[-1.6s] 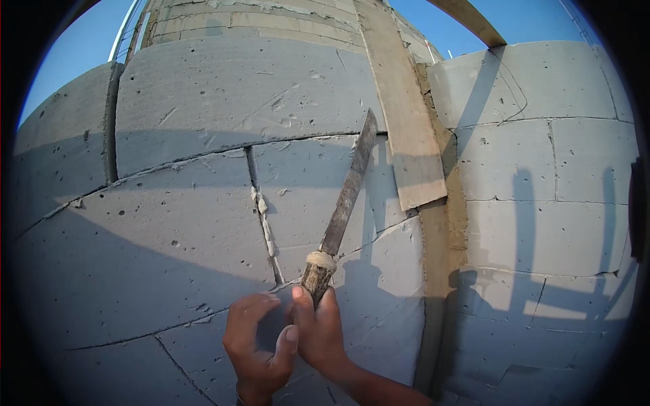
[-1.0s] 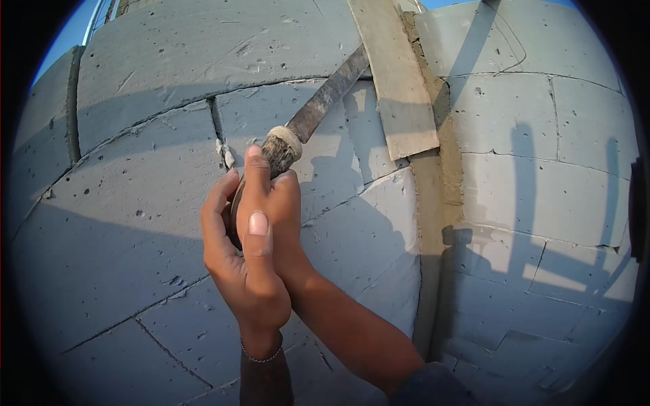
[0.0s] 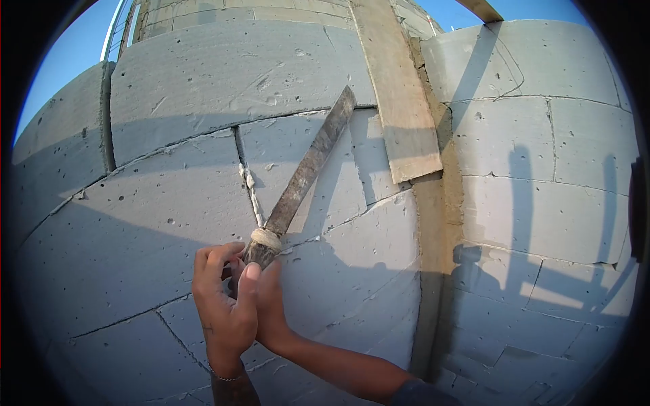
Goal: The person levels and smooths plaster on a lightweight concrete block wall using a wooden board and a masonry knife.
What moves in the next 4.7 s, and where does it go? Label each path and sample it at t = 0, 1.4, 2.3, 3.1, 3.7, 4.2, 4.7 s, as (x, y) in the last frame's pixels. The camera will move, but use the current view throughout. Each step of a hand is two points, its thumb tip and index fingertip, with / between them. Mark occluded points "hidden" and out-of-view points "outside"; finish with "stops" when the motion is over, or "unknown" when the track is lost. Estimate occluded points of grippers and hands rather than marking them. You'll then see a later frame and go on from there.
long knife with wooden handle: (287, 203) (332, 154) (322, 135) (348, 140) (364, 143) (391, 139) (407, 136)
left hand: (248, 269)/(241, 250) (296, 248)/(290, 230) (251, 168)/(254, 181) (323, 187)/(318, 198) (339, 202)/(322, 193) (312, 213)/(277, 169) (310, 216)/(274, 175)
right hand: (238, 258)/(261, 256) (284, 206)/(296, 227) (268, 157)/(265, 178) (329, 181)/(326, 188) (333, 185)/(333, 192) (356, 195)/(359, 207) (384, 195)/(388, 210)

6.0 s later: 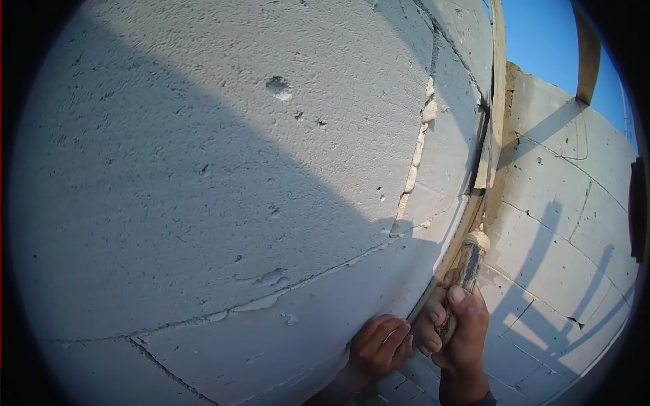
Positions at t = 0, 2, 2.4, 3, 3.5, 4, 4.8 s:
long knife with wooden handle: (477, 235) (477, 332) (500, 192) (503, 132) (559, 140) (509, 137) (509, 105)
tan plywood board with ragged end: (496, 96) (548, 118) (551, 121) (537, 108) (560, 103) (526, 96) (522, 92)
left hand: (408, 334)/(406, 325) (497, 157)/(483, 154) (459, 222)/(458, 205) (422, 238)/(425, 210) (418, 247)/(426, 209) stops
right hand: (455, 284)/(445, 284) (490, 384)/(491, 372) (491, 271)/(475, 272) (490, 150)/(473, 166) (548, 170)/(543, 185) (499, 148)/(489, 161) (492, 114)/(487, 129)

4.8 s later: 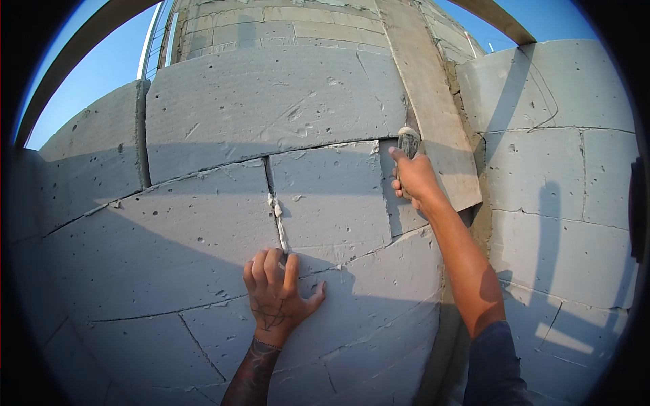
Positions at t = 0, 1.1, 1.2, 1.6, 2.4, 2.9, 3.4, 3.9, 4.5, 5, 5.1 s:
long knife with wooden handle: (408, 130) (442, 89) (523, 77) (522, 315) outside outside outside hidden hidden hidden hidden
tan plywood board with ragged end: (429, 101) (456, 97) (493, 130) (508, 251) (505, 368) (493, 370) hidden hidden hidden hidden hidden
left hand: (317, 284)/(294, 260) (313, 282)/(289, 259) (317, 275)/(290, 253) (520, 229)/(454, 197) (497, 387)/(469, 390) (490, 369)/(483, 372) unknown
right hand: (389, 153)/(395, 166) (452, 113)/(457, 119) (548, 112)/(556, 124) (537, 383)/(545, 366) outside outside unknown

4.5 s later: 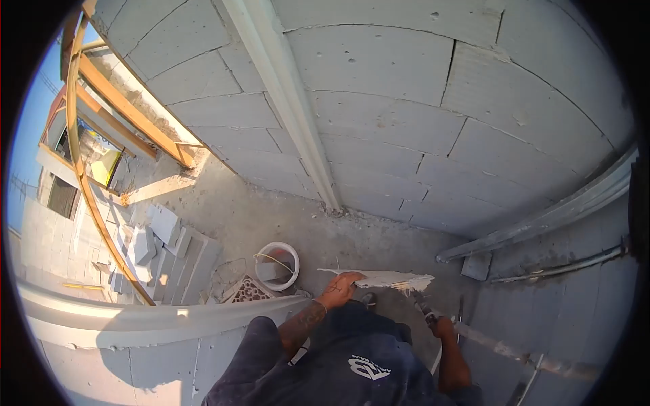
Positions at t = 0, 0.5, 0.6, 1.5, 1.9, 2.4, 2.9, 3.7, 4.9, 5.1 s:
long knife with wooden handle: (424, 308) (408, 220) (398, 219) hidden hidden hidden hidden hidden hidden hidden
tan plywood board with ragged end: (386, 281) (344, 253) (345, 256) outside outside outside outside outside outside outside
left hand: (352, 288)/(361, 277) (335, 283)/(331, 273) (338, 284)/(334, 275) outside outside outside outside outside outside outside
right hand: (426, 326)/(435, 324) (422, 222)/(425, 212) (409, 215)/(405, 199) outside/(294, 405) outside outside outside unknown

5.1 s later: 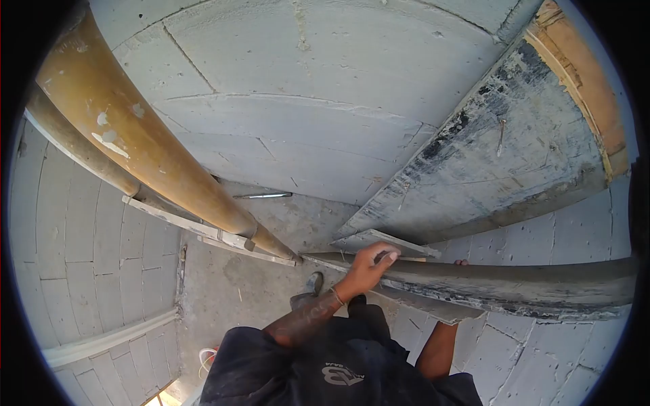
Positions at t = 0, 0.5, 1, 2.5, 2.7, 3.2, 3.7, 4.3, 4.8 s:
tan plywood board with ragged end: (427, 304) (436, 294) (426, 301) (432, 280) (442, 269) (445, 256) (445, 248) (463, 233) (470, 239)
long dark cement-stained board: (482, 284) (493, 275) (482, 287) (527, 228) (530, 211) (547, 173) (544, 161) (553, 179) (545, 200)
short grey board with mortar-crusted end: (391, 244) (395, 244) (387, 236) (258, 348) (297, 296) (401, 349) (451, 379) (450, 293) (441, 292)
left hand: (400, 263)/(396, 251) (368, 239)/(363, 232) (348, 231)/(343, 222) (149, 301)/(163, 257) (143, 276)/(164, 244) outside/(160, 401) unknown
right hand: (479, 286)/(473, 264) (475, 281)/(468, 269) (476, 291)/(469, 272) (476, 272)/(476, 259) (494, 259)/(489, 245) (493, 237)/(486, 227) (489, 232)/(481, 222) (488, 250)/(481, 242) (492, 257)/(484, 251)

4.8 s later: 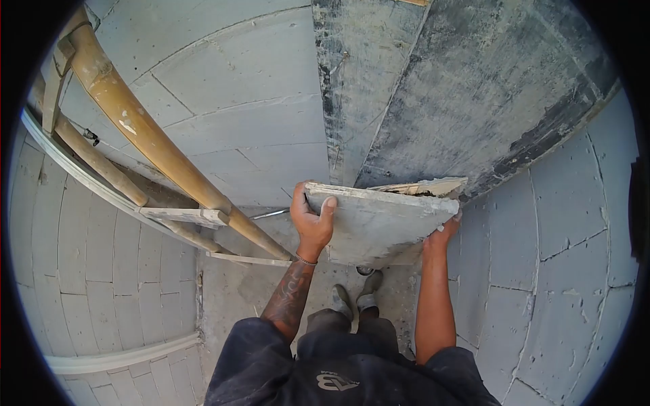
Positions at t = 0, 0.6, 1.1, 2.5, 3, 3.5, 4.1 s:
tan plywood board with ragged end: (427, 188) (392, 225) (392, 228) (378, 201) (401, 216) (377, 183) (384, 181)
long dark cement-stained board: (472, 112) (461, 122) (450, 140) (474, 112) (466, 136) (472, 114) (478, 89)
short grey board with mortar-crusted end: (378, 223) (370, 298) (351, 311) (350, 272) (350, 272) (350, 272) (348, 254)
left hand: (321, 191)/(311, 183) (336, 292)/(326, 278) (325, 322)/(322, 302) (350, 196)/(341, 183) (361, 245)/(367, 227) (349, 180)/(343, 167) (353, 180)/(349, 169)
right hand: (455, 198)/(449, 198) (444, 205)/(448, 197) (442, 207)/(449, 204) (436, 201)/(447, 185) (454, 217)/(456, 206) (452, 210)/(456, 193) (383, 264)/(386, 240)

